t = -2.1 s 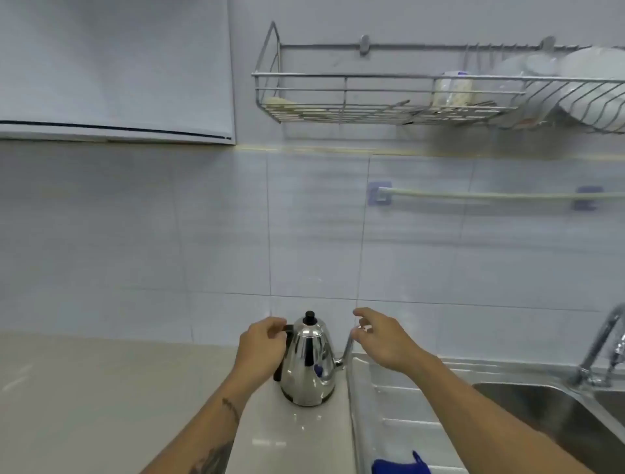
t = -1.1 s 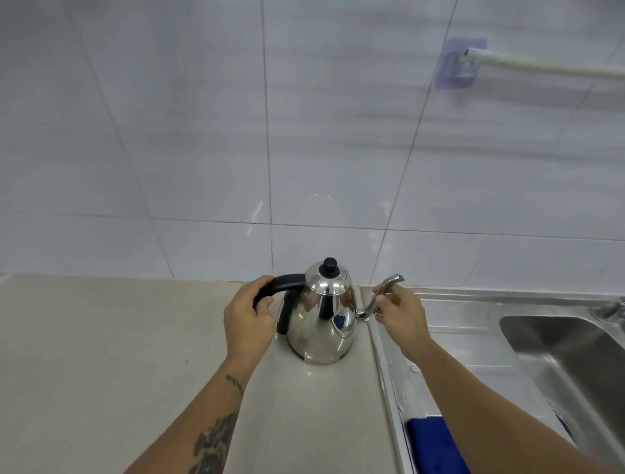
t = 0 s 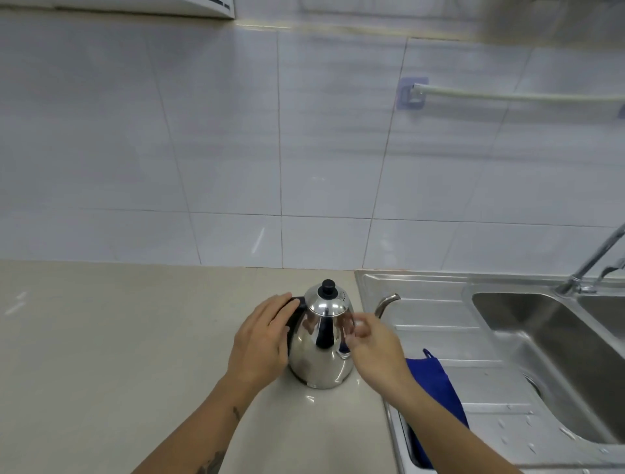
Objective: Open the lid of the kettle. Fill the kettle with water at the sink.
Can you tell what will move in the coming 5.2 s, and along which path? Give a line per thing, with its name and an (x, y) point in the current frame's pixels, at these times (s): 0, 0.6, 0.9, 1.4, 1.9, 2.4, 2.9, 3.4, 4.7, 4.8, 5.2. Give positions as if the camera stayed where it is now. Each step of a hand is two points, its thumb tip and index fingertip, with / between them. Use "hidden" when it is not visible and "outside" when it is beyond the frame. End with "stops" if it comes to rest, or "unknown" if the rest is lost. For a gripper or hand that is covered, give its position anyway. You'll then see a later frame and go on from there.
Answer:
steel gooseneck kettle: (322, 342) (327, 336) (327, 336) (327, 336) (327, 336) (335, 327) (458, 328) outside outside outside outside
steel kettle lid with black knob: (327, 295) (325, 293) (332, 273) (342, 413) (343, 415) (343, 415) (343, 415) (343, 415) hidden hidden hidden
chrome faucet lever: (606, 273) (606, 273) (606, 273) (606, 273) (606, 273) (606, 273) (606, 273) (606, 273) (608, 273) (611, 275) (620, 285)
left hand: (280, 328)/(293, 301) (306, 351)/(295, 302) (297, 353)/(295, 302) (288, 339)/(294, 301) (283, 326)/(302, 296) (295, 306)/(320, 288) (394, 282)/(414, 269) (594, 321)/outside (581, 301)/(604, 292) (582, 302)/(604, 292) (565, 300)/(587, 289)
right hand: (352, 337)/(344, 325) (324, 286)/(324, 285) (336, 263)/(334, 265) (342, 406)/(342, 402) (384, 338)/(385, 320) (385, 304)/(378, 303) (494, 292)/(491, 293) outside outside/(614, 271) outside/(613, 277) outside/(617, 281)

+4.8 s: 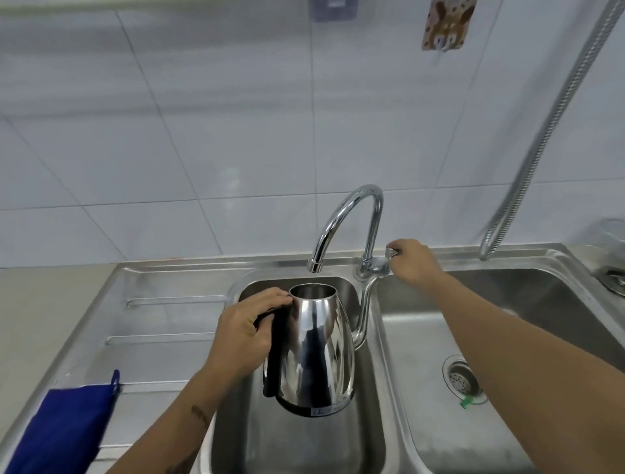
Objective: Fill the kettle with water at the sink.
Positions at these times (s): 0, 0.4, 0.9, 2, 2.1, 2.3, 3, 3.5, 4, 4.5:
steel gooseneck kettle: (313, 352) (298, 348) (290, 353) (301, 351) (298, 351) (298, 350) (303, 345) (307, 342) (304, 343) (304, 335)
chrome faucet lever: (390, 255) (390, 269) (383, 273) hidden hidden hidden (384, 289) (388, 295) (387, 274) (387, 257)
left hand: (269, 314)/(293, 300) (256, 310)/(278, 296) (250, 310)/(268, 299) (261, 309)/(282, 296) (257, 310)/(278, 297) (253, 312)/(275, 299) (258, 310)/(280, 295) (264, 309)/(284, 294) (262, 311)/(282, 297) (259, 306)/(280, 289)
right hand: (397, 260)/(389, 258) (388, 280)/(387, 265) (393, 289)/(390, 271) (367, 304)/(357, 297) (367, 304)/(357, 302) (367, 299)/(360, 299) (390, 299)/(385, 294) (394, 309)/(382, 298) (388, 280)/(385, 277) (390, 242)/(397, 253)

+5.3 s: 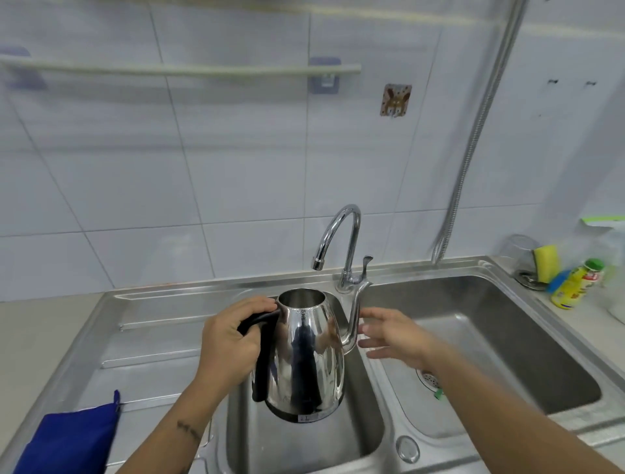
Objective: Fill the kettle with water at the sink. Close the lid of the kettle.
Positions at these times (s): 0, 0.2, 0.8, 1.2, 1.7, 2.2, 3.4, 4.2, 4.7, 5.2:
steel gooseneck kettle: (304, 357) (299, 384) outside outside outside outside outside stops
left hand: (254, 327)/(277, 308) (242, 341)/(270, 323) (164, 433)/(185, 422) outside outside outside outside outside outside outside
right hand: (364, 332)/(352, 320) (359, 341)/(346, 328) (341, 409)/(322, 398) (209, 463)/(183, 459) outside outside outside outside outside outside

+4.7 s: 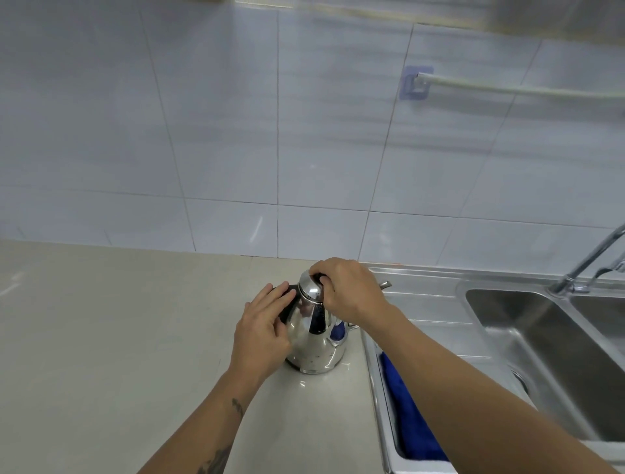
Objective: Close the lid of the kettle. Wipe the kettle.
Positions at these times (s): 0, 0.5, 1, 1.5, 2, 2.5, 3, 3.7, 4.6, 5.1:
steel gooseneck kettle: (316, 330) (316, 330) (316, 330) (316, 330) (332, 332) (334, 333) (331, 328) (325, 328) (331, 323) (330, 321)
steel kettle lid with black knob: (313, 283) (313, 283) (316, 283) (324, 287) (330, 291) (333, 288) (332, 288) (329, 287) stops
blue cloth: (410, 415) (410, 415) (410, 415) (410, 415) (409, 396) (363, 339) (342, 355) (338, 346) stops
left hand: (273, 322)/(293, 290) (273, 322)/(293, 289) (272, 324)/(292, 290) (286, 329)/(299, 296) (283, 332)/(318, 293) (296, 334)/(322, 290) (294, 336)/(324, 289) (327, 294)/(342, 279) (318, 291)/(337, 278) (324, 288)/(336, 279)
right hand: (327, 278)/(313, 276) (311, 289)/(306, 280) (316, 299)/(305, 279) (363, 337)/(353, 311) (401, 405)/(395, 366) (376, 327)/(370, 291) (356, 332)/(364, 313) (349, 333)/(359, 296) (353, 318)/(341, 306) (353, 328)/(341, 310)

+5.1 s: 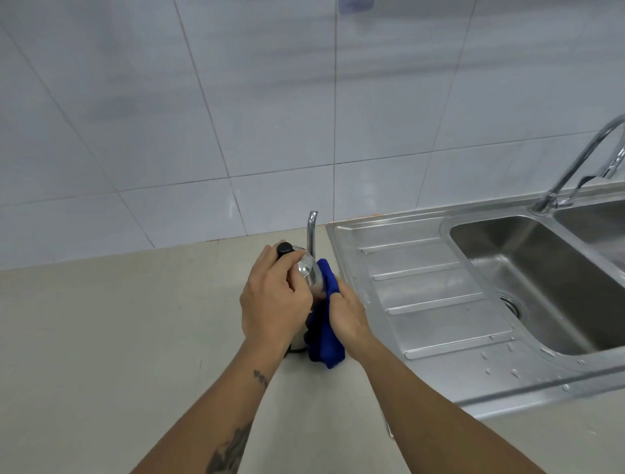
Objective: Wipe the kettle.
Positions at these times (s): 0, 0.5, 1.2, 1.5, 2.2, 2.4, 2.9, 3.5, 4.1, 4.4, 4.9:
blue cloth: (327, 319) (331, 323) (348, 363) (332, 336) (336, 358) (327, 358) (338, 353) (360, 353) (342, 321) (335, 328) (341, 328)
left hand: (292, 266)/(305, 252) (290, 272)/(307, 259) (302, 279)/(310, 266) (305, 276)/(309, 271) (299, 278)/(309, 269) (300, 278)/(311, 268) (298, 278)/(311, 272) (279, 275)/(297, 268) (291, 266)/(302, 252) (294, 268)/(302, 250) (298, 274)/(307, 256)
right hand: (334, 299)/(319, 282) (341, 304)/(324, 283) (355, 339)/(340, 311) (339, 324)/(334, 287) (346, 340)/(334, 328) (331, 336)/(332, 304) (338, 337)/(338, 302) (360, 323)/(352, 296) (342, 319)/(329, 283) (337, 323)/(328, 287) (341, 306)/(329, 291)

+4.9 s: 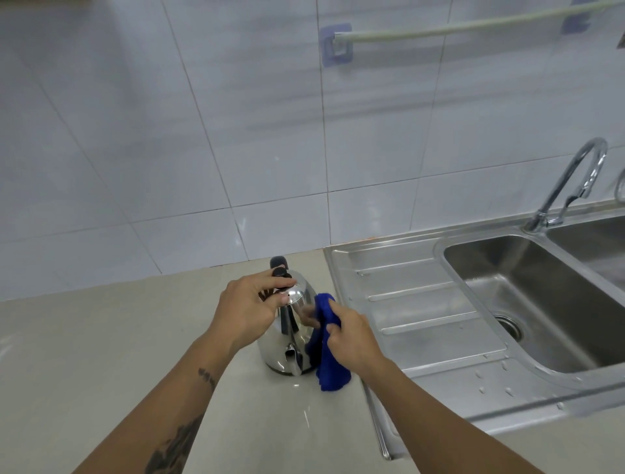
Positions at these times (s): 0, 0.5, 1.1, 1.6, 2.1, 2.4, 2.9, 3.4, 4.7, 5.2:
steel gooseneck kettle: (291, 327) (290, 330) (292, 330) (280, 336) (287, 332) (287, 329) (287, 330) (288, 331) (287, 346) (287, 357)
steel kettle lid with black knob: (284, 283) (286, 287) (283, 285) (273, 289) (273, 291) (273, 288) (274, 289) (273, 288) (281, 298) (282, 311)
blue cloth: (329, 346) (327, 342) (328, 347) (316, 342) (316, 344) (313, 340) (314, 340) (319, 341) (315, 355) (321, 377)
left hand: (289, 296)/(296, 278) (284, 301)/(299, 283) (293, 303)/(299, 265) (290, 292)/(293, 280) (280, 292)/(295, 289) (281, 292)/(294, 288) (282, 293)/(295, 288) (281, 291)/(295, 289) (288, 307)/(300, 281) (293, 318)/(298, 290)
right hand: (332, 327)/(321, 312) (329, 316)/(319, 302) (331, 325)/(319, 306) (324, 322)/(306, 299) (320, 328)/(310, 304) (311, 340)/(316, 293) (316, 346)/(309, 306) (318, 334)/(302, 311) (313, 366)/(305, 325) (326, 371)/(311, 338)

